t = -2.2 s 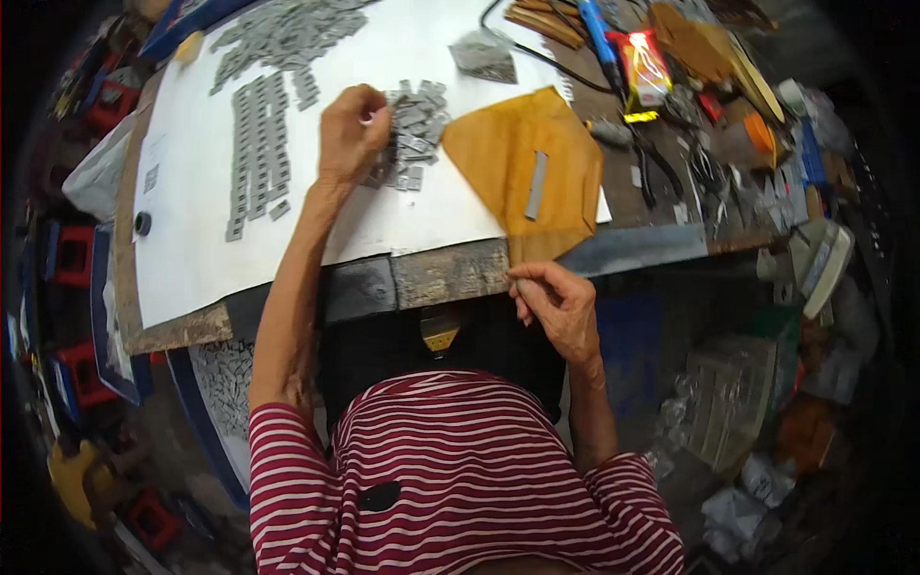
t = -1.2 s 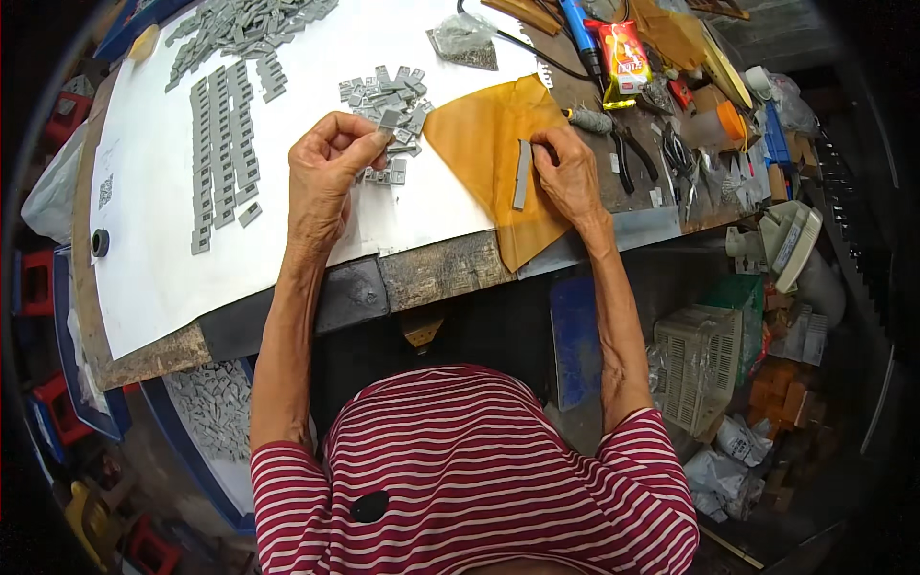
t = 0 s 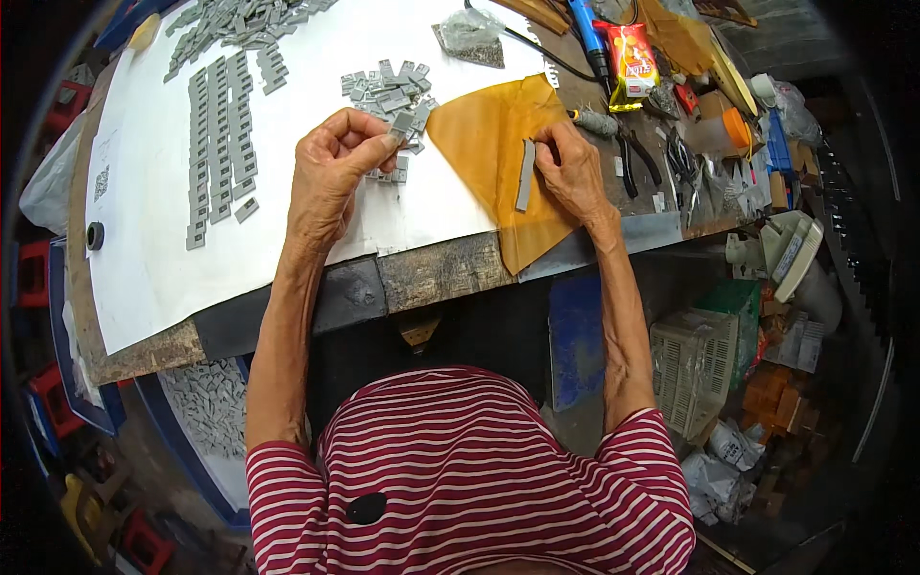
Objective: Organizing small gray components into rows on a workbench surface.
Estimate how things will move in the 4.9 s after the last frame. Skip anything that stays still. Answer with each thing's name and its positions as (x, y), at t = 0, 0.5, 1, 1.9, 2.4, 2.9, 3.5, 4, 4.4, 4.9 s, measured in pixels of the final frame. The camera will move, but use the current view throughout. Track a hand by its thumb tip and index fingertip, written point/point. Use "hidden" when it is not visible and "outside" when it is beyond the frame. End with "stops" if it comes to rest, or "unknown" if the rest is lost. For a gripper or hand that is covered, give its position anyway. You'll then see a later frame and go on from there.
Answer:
small gray rectangular plastic piece: (401, 124) (405, 128) (413, 133) (426, 147) (438, 159) (434, 173) (428, 160) (434, 154) (446, 150) (446, 164)
left hand: (392, 139)/(387, 132) (394, 141)/(389, 134) (402, 147)/(398, 142) (414, 156)/(411, 160) (425, 171)/(421, 168) (431, 155)/(431, 160) (428, 153)/(438, 141) (425, 154)/(428, 144) (429, 156)/(432, 149) (438, 167)/(438, 159)
right hand: (544, 145)/(549, 142) (545, 143)/(550, 140) (546, 145)/(549, 149) (461, 152)/(463, 157) (450, 146)/(454, 152) (449, 155)/(454, 156) (468, 154)/(470, 159) (476, 161)/(479, 164) (474, 165)/(479, 169) (468, 169)/(474, 174)

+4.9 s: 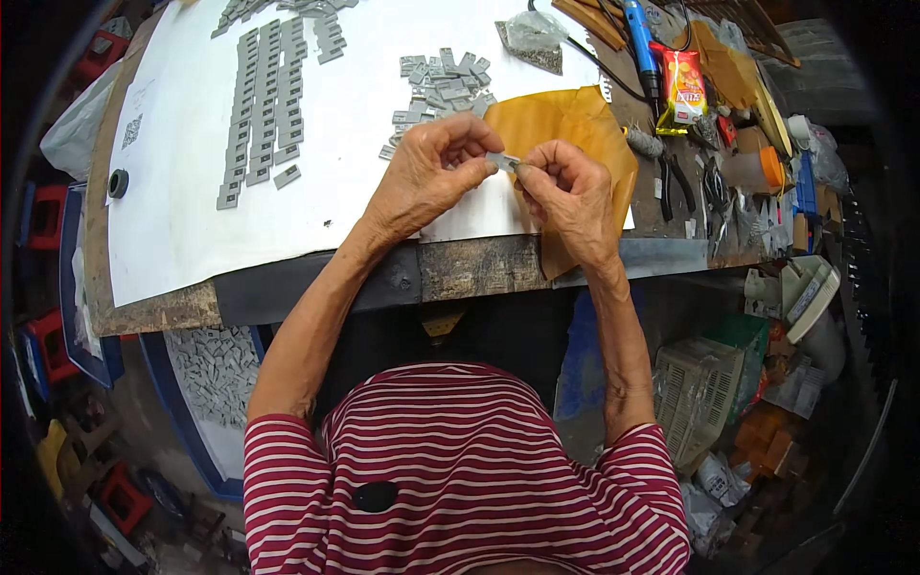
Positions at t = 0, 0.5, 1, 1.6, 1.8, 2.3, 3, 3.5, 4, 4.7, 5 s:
small gray rectangular plastic piece: (502, 161) (501, 170) (500, 171) (510, 169) (510, 170) (512, 174) (385, 83) (335, 73) (334, 68) stops
left hand: (494, 163)/(494, 154) (495, 170)/(495, 162) (493, 169)/(495, 162) (492, 166)/(498, 158) (495, 167)/(499, 161) (498, 181)/(497, 165) (380, 91)/(375, 85) (334, 80)/(328, 74) (326, 74)/(322, 69) (380, 90)/(383, 79) (395, 101)/(398, 92)
right hand: (522, 169)/(527, 175) (521, 168)/(522, 172) (516, 170)/(512, 171) (513, 187)/(513, 171) (513, 189)/(515, 171) (517, 190)/(518, 175) (558, 193)/(560, 170) (576, 220)/(578, 199) (603, 239)/(604, 222) (602, 178)/(599, 173) (593, 151)/(593, 148)

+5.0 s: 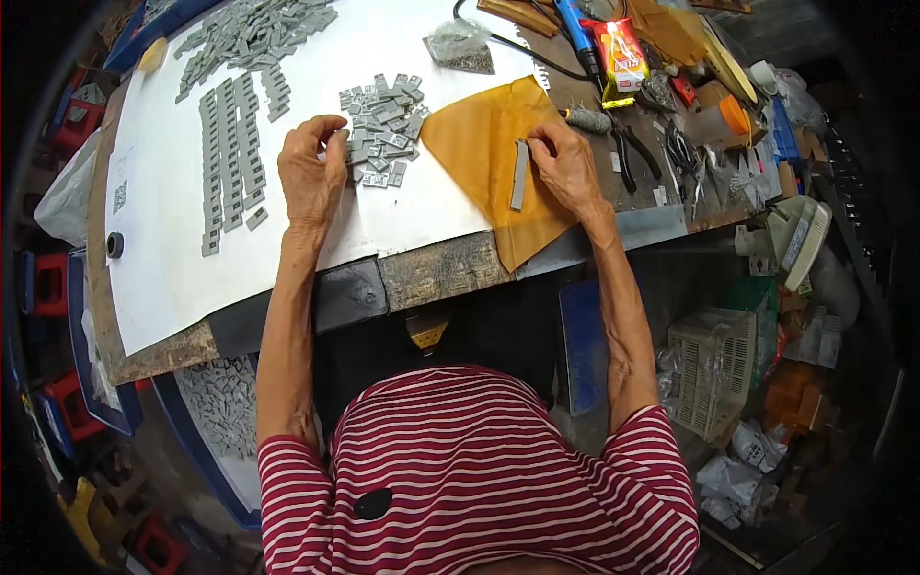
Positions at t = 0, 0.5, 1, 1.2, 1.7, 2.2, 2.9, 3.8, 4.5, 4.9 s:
tiny metal clip: hidden hidden hidden hidden (517, 127) (416, 144) (417, 157) (427, 163) stops
left hand: (339, 134)/(341, 125) (345, 134)/(346, 125) (343, 132)/(346, 125) (343, 132)/(347, 125) (372, 136)/(376, 129) (404, 139)/(418, 157) (409, 149)/(416, 163) (418, 160)/(419, 174) stops
right hand: (539, 139)/(539, 137) (537, 138)/(539, 136) (535, 140)/(540, 139) (536, 140)/(541, 140) (531, 133)/(535, 127) (430, 154)/(427, 143) (437, 161)/(430, 151) (438, 158)/(435, 166) (443, 164)/(436, 152) (438, 173)/(437, 165)

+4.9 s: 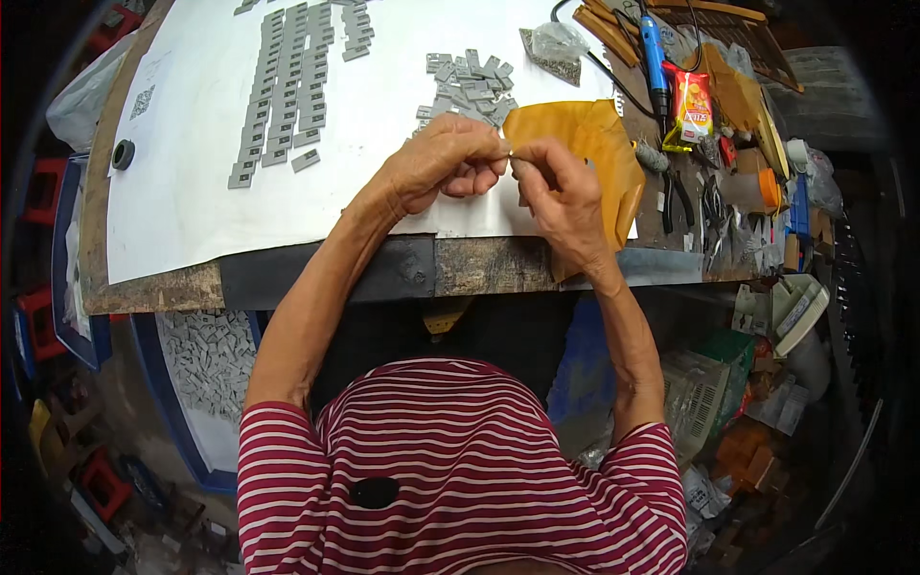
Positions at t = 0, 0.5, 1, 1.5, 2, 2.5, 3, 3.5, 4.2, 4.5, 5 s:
small gray rectangular plastic piece: hidden hidden hidden hidden hidden hidden (514, 152) (515, 159) (518, 169) stops
tiny metal clip: (510, 154) (518, 159) (538, 165) (538, 178) (537, 177) (535, 173) (527, 155) (525, 160) (522, 168) (520, 169) hidden
left hand: (502, 145)/(498, 168) (507, 142)/(506, 161) (456, 97)/(457, 107) (472, 129)/(482, 112) (472, 135)/(481, 122) (477, 115)/(475, 113) (509, 141)/(510, 144) (513, 164)/(524, 149) (513, 158)/(517, 157) (516, 156)/(520, 159) (520, 161)/(528, 160)
right hand: (519, 168)/(521, 161) (533, 162)/(528, 172) (548, 168)/(546, 178) (546, 181)/(544, 187) (547, 181)/(545, 186) (545, 177)/(543, 183) (534, 158)/(530, 168) (531, 162)/(529, 171) (531, 170)/(535, 180) (529, 171)/(534, 181) (529, 171)/(527, 173)

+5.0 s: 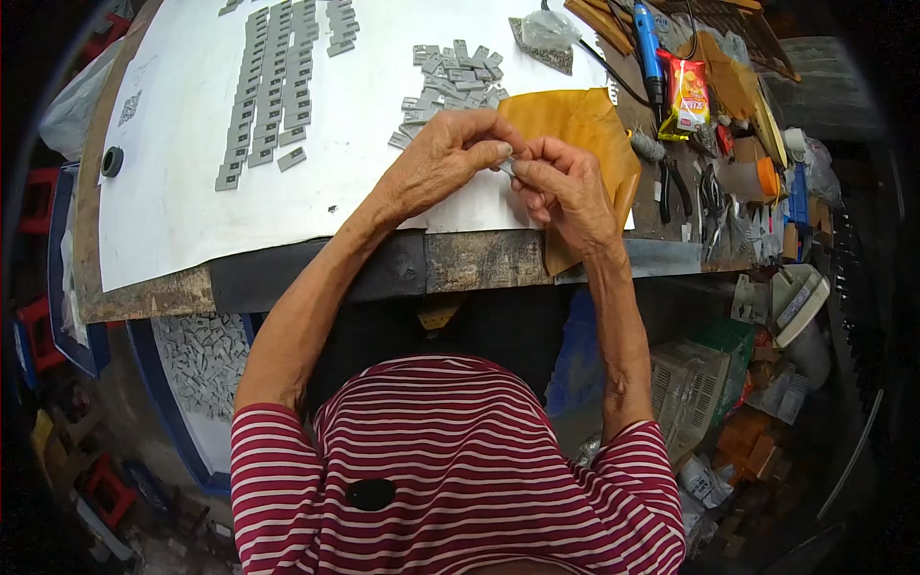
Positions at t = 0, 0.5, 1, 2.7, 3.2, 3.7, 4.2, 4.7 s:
small gray rectangular plastic piece: (507, 167) (512, 166) (514, 162) (504, 147) (403, 75) (363, 74) (360, 78) (348, 60)
left hand: (512, 152)/(520, 151) (516, 155)/(519, 148) (510, 173)/(513, 153) (495, 152)/(499, 133) (397, 82)/(393, 71) (364, 83)/(357, 75) (360, 86)/(353, 76) (343, 68)/(342, 61)
right hand: (521, 162)/(519, 165) (524, 163)/(527, 169) (530, 158)/(531, 166) (552, 147)/(538, 151) (627, 195)/(614, 189) (639, 220)/(627, 213) (646, 226)/(637, 217) (645, 232)/(636, 224)

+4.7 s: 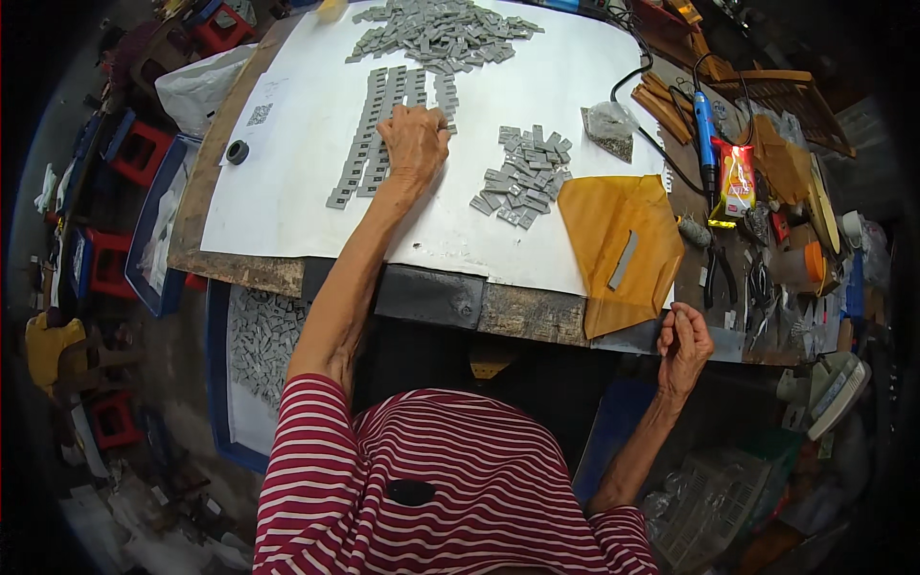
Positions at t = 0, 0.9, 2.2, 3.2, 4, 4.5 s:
small gray rectangular plastic piece: hidden hidden (512, 180) (525, 179) (525, 186) (529, 193)
left hand: (444, 135)/(444, 129) (483, 180)/(487, 170) (511, 189)/(511, 175) (519, 188)/(528, 170) (523, 191)/(534, 177) (525, 195)/(533, 178)
right hand: (684, 312)/(677, 305) (678, 314)/(672, 306) (642, 236)/(643, 231) (643, 235)/(643, 228) (642, 235)/(647, 233) (648, 231)/(652, 233)

